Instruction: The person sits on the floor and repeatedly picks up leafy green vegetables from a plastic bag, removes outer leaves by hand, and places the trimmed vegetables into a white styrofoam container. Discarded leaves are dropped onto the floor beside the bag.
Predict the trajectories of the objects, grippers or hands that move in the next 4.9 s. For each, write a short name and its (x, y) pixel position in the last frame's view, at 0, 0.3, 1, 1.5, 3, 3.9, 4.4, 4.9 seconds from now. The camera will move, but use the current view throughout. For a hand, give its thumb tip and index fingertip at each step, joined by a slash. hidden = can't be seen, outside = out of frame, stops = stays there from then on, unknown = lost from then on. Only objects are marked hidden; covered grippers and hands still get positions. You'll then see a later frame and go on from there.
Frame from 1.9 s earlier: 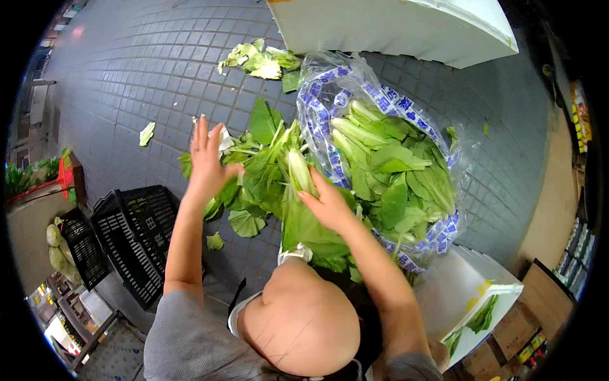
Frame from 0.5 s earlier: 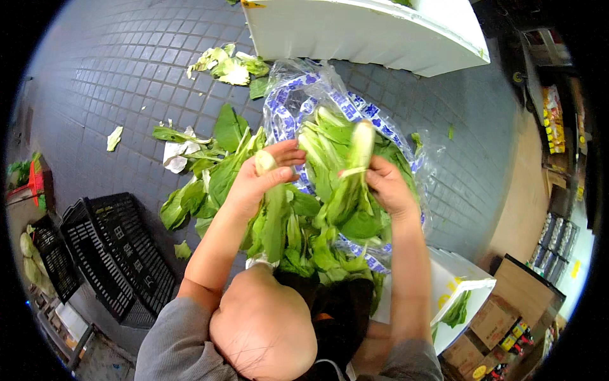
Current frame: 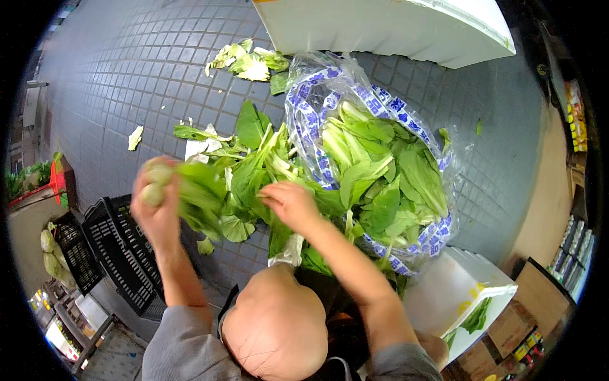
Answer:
bunch of bok choy: (186, 192) (231, 184) (284, 189) (263, 183) (351, 269) (489, 341) (493, 361) (466, 332)
left hand: (174, 177)/(167, 162) (200, 164)/(197, 151) (308, 189)/(291, 148) (242, 159)/(246, 138) (406, 272)/(419, 174) (528, 337)/(536, 318) (512, 363)/(526, 344) (527, 323)/(525, 303)
right hand: (269, 200)/(266, 190) (328, 145)/(337, 133) (303, 200)/(300, 170) (356, 119)/(359, 107) (387, 245)/(419, 174) (451, 372)/(469, 369) (461, 363)/(491, 357) (470, 333)/(489, 326)

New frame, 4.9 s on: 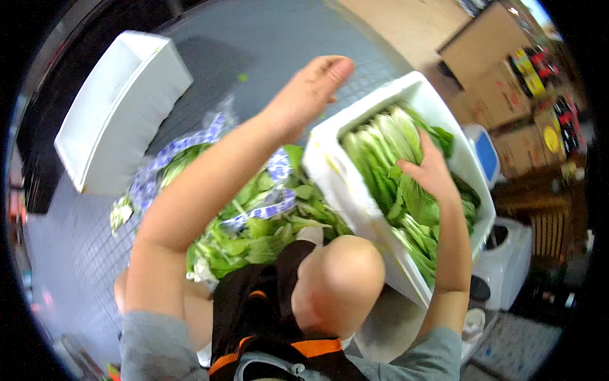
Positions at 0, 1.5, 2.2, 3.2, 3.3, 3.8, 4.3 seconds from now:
bunch of bok choy: hidden (114, 271) (179, 234) (141, 271) (138, 279) (157, 290) (150, 262)
left hand: (347, 59)/(347, 65) (123, 255)/(118, 252) (166, 210)/(160, 207) (155, 261)/(140, 238) (154, 271)/(138, 249) (151, 283)/(146, 279) (143, 252)/(138, 242)
right hand: (402, 161)/(417, 127) (175, 196)/(173, 183) (172, 198)/(168, 191) (158, 254)/(156, 250) (160, 265)/(157, 260) (171, 211)/(171, 200) (159, 181)/(158, 172)

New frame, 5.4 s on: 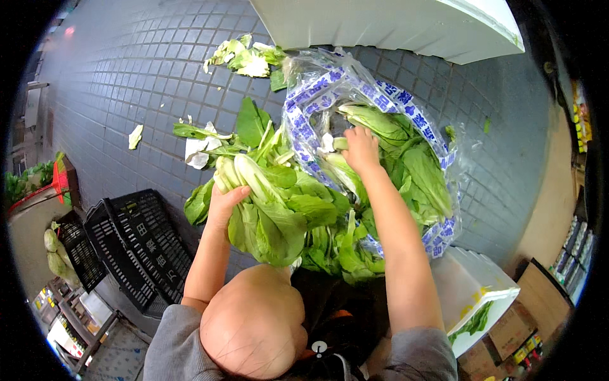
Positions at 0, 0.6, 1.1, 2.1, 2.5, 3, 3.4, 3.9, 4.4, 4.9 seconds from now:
bunch of bok choy: (262, 205) (255, 200) (193, 224) outside outside (446, 335) hidden hidden hidden hidden
bunch of bok choy: hidden hidden hidden hidden hidden hidden hidden (348, 159) (320, 167) (234, 175)
white paper scrap: (328, 143) (316, 192) (263, 162) stops
left hand: (246, 187)/(245, 170) (242, 178)/(231, 158) (172, 196)/(154, 174) unknown
right hand: (347, 152)/(348, 130) (381, 148)/(367, 124) (322, 176)/(336, 144) outside/(504, 378) (456, 380)/outside (443, 327)/(455, 330) (480, 317)/(488, 310) (352, 162)/(360, 139) (352, 135)/(360, 118) (369, 153)/(365, 119)

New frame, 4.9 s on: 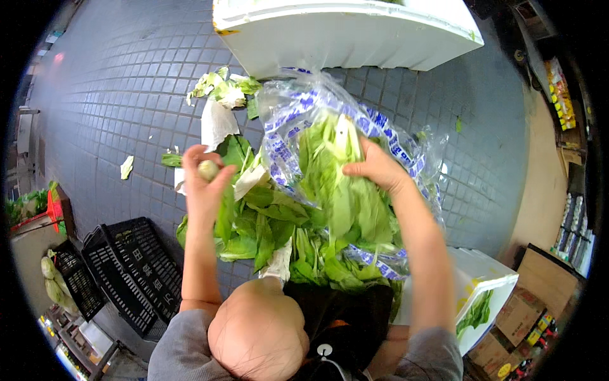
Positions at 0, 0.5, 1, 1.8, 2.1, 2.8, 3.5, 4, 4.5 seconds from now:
bunch of bok choy: (221, 195) (263, 253) (245, 273) (224, 244) (251, 223) (235, 216) (236, 269) (166, 294) (119, 315)
left hand: (225, 168)/(207, 148) (289, 213)/(281, 187) (236, 194)/(245, 174) (238, 208)/(236, 197) (276, 192)/(274, 172) (248, 196)/(244, 171) (245, 217)/(234, 187) (169, 231)/(148, 206) (178, 255)/(165, 231)
right hand: (340, 166)/(336, 136) (329, 197)/(330, 189) (276, 241)/(276, 204) (327, 173)/(342, 163) (314, 180)/(320, 164) (354, 152)/(356, 135) (254, 236)/(258, 205) (269, 229)/(274, 205) (261, 249)/(271, 208)

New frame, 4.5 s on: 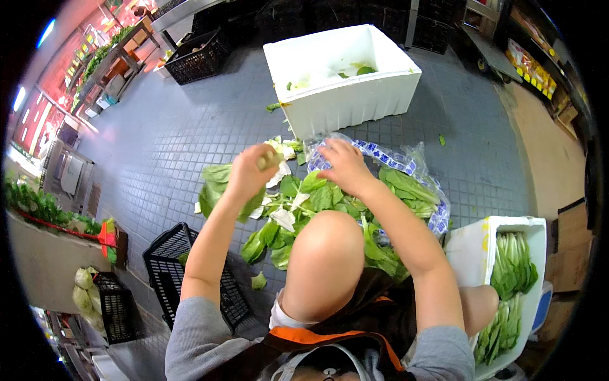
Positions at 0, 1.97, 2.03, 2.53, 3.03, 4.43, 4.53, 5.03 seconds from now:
clear plastic bag with blue-printed tape: (385, 189) (385, 189) (385, 189) (385, 189) (385, 189) (385, 189) (385, 189) (373, 209)
bunch of bok choy: (236, 183) (496, 338) (496, 334) (505, 323) hidden hidden hidden hidden
loose bok choy leaves: hidden hidden hidden hidden (355, 185) (337, 208) (339, 212) (370, 236)
left hand: (276, 168)/(275, 152) (415, 152)/(415, 156) (413, 150)/(412, 154) (413, 151)/(413, 154) (334, 189)/(333, 183) (322, 193)/(321, 184) (336, 196)/(335, 187) (354, 209)/(354, 195)
right hand: (315, 176)/(318, 151) (492, 323)/(501, 319) (491, 322)/(500, 319) (480, 317)/(482, 312) (481, 247)/(481, 245) (350, 199)/(347, 196) (351, 201)/(347, 199) (439, 196)/(442, 195)

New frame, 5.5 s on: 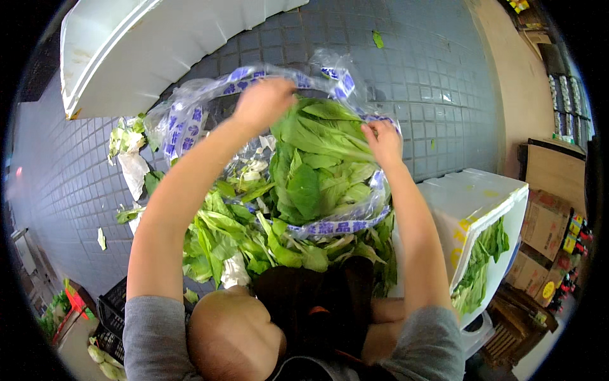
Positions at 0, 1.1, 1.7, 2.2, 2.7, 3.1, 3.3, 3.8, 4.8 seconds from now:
clear plastic bag with blue-printed tape: (285, 148) (266, 159) stops
large bok choy head: (322, 124) (312, 121) (299, 150) (275, 266) (286, 326) (221, 243) (215, 221) (204, 211) (147, 264)
broad-leafed bok choy head: hidden hidden hidden hidden hidden (277, 216) (277, 216) (249, 185) outside
left hand: (296, 110)/(294, 85) (310, 119)/(298, 98) (204, 187)/(208, 161) (241, 263)/(242, 245) (240, 317)/(210, 237) (223, 242)/(228, 217) (213, 216)/(216, 199) (204, 199)/(203, 188) (168, 268)/(157, 231)
right hand: (369, 127)/(374, 127) (339, 122)/(348, 112) (375, 157)/(381, 135) (338, 262)/(336, 212) (307, 324)/(315, 275) (321, 167)/(317, 144) (354, 152)/(351, 158) (348, 130)/(359, 123) (191, 282)/(172, 222)

